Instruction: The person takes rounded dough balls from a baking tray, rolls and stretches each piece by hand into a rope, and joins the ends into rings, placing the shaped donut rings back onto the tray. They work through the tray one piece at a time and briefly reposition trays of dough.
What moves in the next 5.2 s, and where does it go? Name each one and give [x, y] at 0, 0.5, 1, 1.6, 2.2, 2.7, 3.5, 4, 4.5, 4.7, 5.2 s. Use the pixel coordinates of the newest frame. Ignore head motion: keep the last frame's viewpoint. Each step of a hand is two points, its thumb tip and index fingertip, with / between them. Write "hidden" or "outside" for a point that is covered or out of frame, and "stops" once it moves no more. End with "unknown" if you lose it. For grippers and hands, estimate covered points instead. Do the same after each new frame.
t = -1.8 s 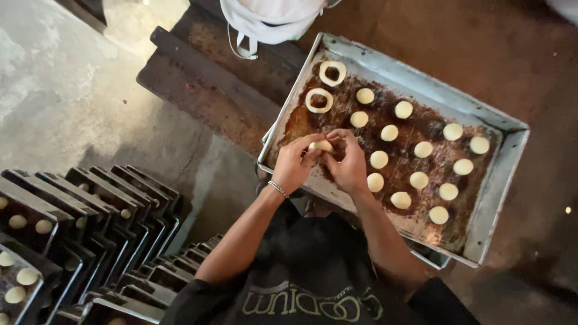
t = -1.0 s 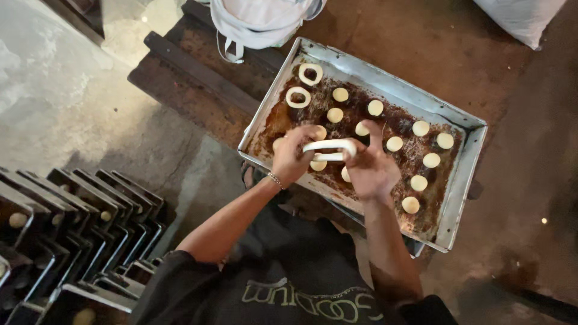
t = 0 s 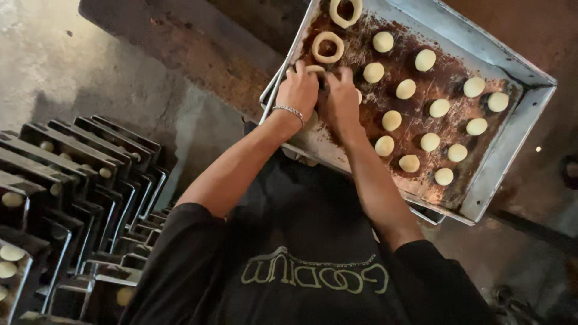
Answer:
pale dough piece: [315, 72] [315, 87] stops
pale dough piece: [307, 123] [304, 121] [353, 132] [409, 134] [347, 138] [336, 125] [304, 118] [304, 127] stops
pale dough piece: [352, 135] [352, 135] [352, 135] [352, 135] [352, 135] [352, 135] [350, 138] [362, 146] [378, 149] [404, 163] [395, 151]
left hand: [308, 83]/[307, 78] [298, 117]/[301, 97] [349, 135]/[355, 115] [376, 108]/[379, 80] [323, 112]/[324, 78] [307, 127]/[314, 90] [307, 141]/[308, 133] [353, 149]/[367, 133] [357, 131]/[356, 107] [362, 140]/[375, 133] [343, 128]/[361, 113]
right hand: [326, 88]/[323, 73] [302, 122]/[312, 110] [352, 134]/[359, 116] [462, 177]/[436, 122] [416, 142]/[403, 98] [371, 133]/[379, 101] [347, 140]/[352, 126] [357, 152]/[372, 140] [393, 185]/[403, 138] [449, 177]/[437, 133] [444, 164]/[449, 132]

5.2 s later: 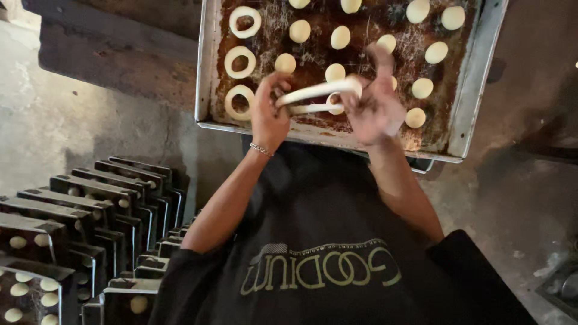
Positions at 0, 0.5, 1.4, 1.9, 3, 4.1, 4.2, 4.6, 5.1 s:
pale dough piece: [318, 96] [294, 101] [289, 102] stops
pale dough piece: [336, 104] [332, 106] [326, 110] [336, 121] [333, 115] stops
pale dough piece: [335, 73] [335, 73] [335, 73] [335, 73] [335, 73] [337, 90] [342, 93] [335, 109] [324, 101]
left hand: [274, 92]/[279, 70] [285, 109]/[289, 88] [327, 113]/[335, 93] [336, 132]/[330, 105] [322, 122]/[329, 102] [334, 95]/[340, 76] [343, 103]/[348, 82] [310, 100]/[313, 83] [299, 88]/[300, 60]
right hand: [371, 94]/[368, 58] [317, 114]/[317, 105] [327, 121]/[337, 106] [335, 116]/[340, 92] [347, 127]/[348, 113] [337, 98]/[349, 79] [344, 94]/[360, 74] [368, 130]/[360, 91] [368, 103]/[360, 97]

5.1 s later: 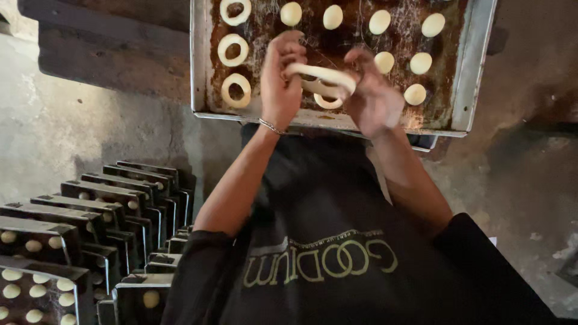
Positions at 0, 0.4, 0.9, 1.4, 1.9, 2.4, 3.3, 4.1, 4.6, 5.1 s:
pale dough piece: [322, 79] [311, 69] [332, 59] [332, 49] stops
pale dough piece: [332, 17] [332, 17] [332, 17] [332, 17] [328, 26] [341, 41] [321, 54] [334, 7] stops
pale dough piece: outside outside outside outside outside outside outside outside outside [316, 25]
left hand: [296, 69]/[294, 39] [297, 59]/[295, 32] [310, 69]/[304, 16] [323, 67]/[325, 55] [313, 35]/[317, 16] [338, 59]/[338, 34] [304, 57]/[308, 13] [324, 13]/outside [330, 10]/outside [293, 16]/outside
right hand: [366, 78]/[358, 73] [338, 66]/[334, 50] [356, 65]/[364, 54] [342, 64]/[341, 49] [328, 38]/[337, 26] [339, 51]/[356, 15] [346, 61]/[350, 27] outside [339, 10]/outside [353, 32]/[336, 11]

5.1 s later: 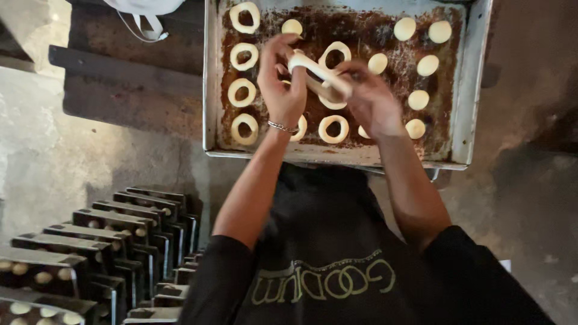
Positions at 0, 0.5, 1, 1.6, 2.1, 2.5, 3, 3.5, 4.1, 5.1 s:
pale dough piece: [320, 77] [334, 48] [343, 15] stops
pale dough piece: [292, 28] [292, 28] [292, 28] [291, 46] [300, 114] [284, 119] [286, 88] [302, 34] [293, 20] [293, 20]
pale dough piece: [295, 58] [295, 58] [295, 58] [295, 58] [295, 58] [295, 58] [295, 58] [295, 58] [295, 58] [280, 102]
left hand: [298, 66]/[296, 41] [320, 49]/[316, 19] [333, 26]/[336, 13] [286, 55]/[286, 36] [296, 118]/[298, 101] [280, 111]/[269, 92] [268, 83]/[271, 56] [289, 37]/[285, 15] [285, 59]/[286, 45] [261, 86]/[256, 71]
right hand: [354, 83]/[338, 64] [356, 58]/[364, 45] [356, 37]/[356, 19] [292, 53]/[298, 38] [303, 120]/[307, 100] [314, 142]/[299, 105] [331, 78]/[314, 73] [324, 55]/[325, 45] [304, 71]/[309, 57] [317, 101]/[297, 83]

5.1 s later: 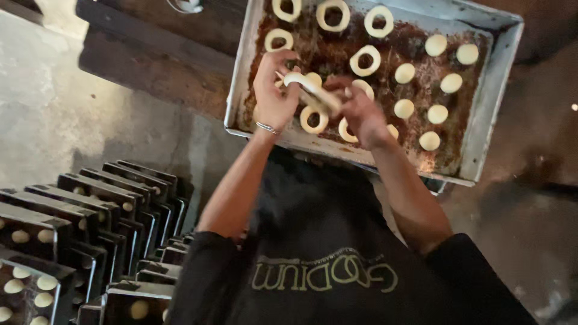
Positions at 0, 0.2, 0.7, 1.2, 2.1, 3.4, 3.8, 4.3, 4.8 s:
pale dough piece: [312, 92] [307, 86] [328, 59] [323, 56] stops
pale dough piece: [313, 79] [313, 79] [313, 79] [309, 85] [327, 113] [317, 87] stops
pale dough piece: [392, 132] [392, 132] [392, 132] [392, 132] [392, 132] [392, 132] [387, 142] [378, 138] [372, 139]
left hand: [295, 75]/[295, 59] [290, 73]/[296, 48] [311, 63]/[320, 53] [299, 85]/[303, 71] [318, 108]/[316, 87] [306, 99]/[314, 88] [327, 120]/[330, 109] [366, 142]/[371, 127] [358, 140]/[371, 125]
right hand: [349, 98]/[329, 78] [342, 95]/[331, 71] [344, 73]/[343, 57] [311, 100]/[322, 90] [357, 138]/[346, 106] [331, 102]/[330, 88] [389, 156]/[398, 137] [375, 147]/[385, 133] [362, 144]/[379, 122]

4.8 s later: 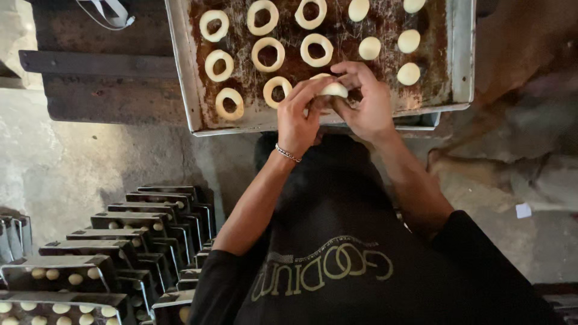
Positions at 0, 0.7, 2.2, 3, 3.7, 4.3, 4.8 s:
pale dough piece: [333, 89] [271, 103] [369, 84] stops
pale dough piece: [408, 73] [408, 73] [406, 80] [334, 91] [374, 79] [413, 82] [409, 88]
pale dough piece: [408, 41] [408, 41] [408, 41] [408, 41] [408, 41] [408, 41] [394, 59]
left hand: [323, 95]/[328, 75] [269, 93]/[276, 67] [368, 103]/[367, 87] [322, 82]/[318, 53] [345, 70]/[359, 39] [395, 99]/[400, 85] [378, 74]/[381, 56]
right hand: [329, 98]/[336, 68] [303, 122]/[292, 88] [404, 84]/[414, 73] [359, 128]/[363, 91] [415, 98]/[423, 59] [418, 99]/[417, 78] [389, 69]/[398, 58]

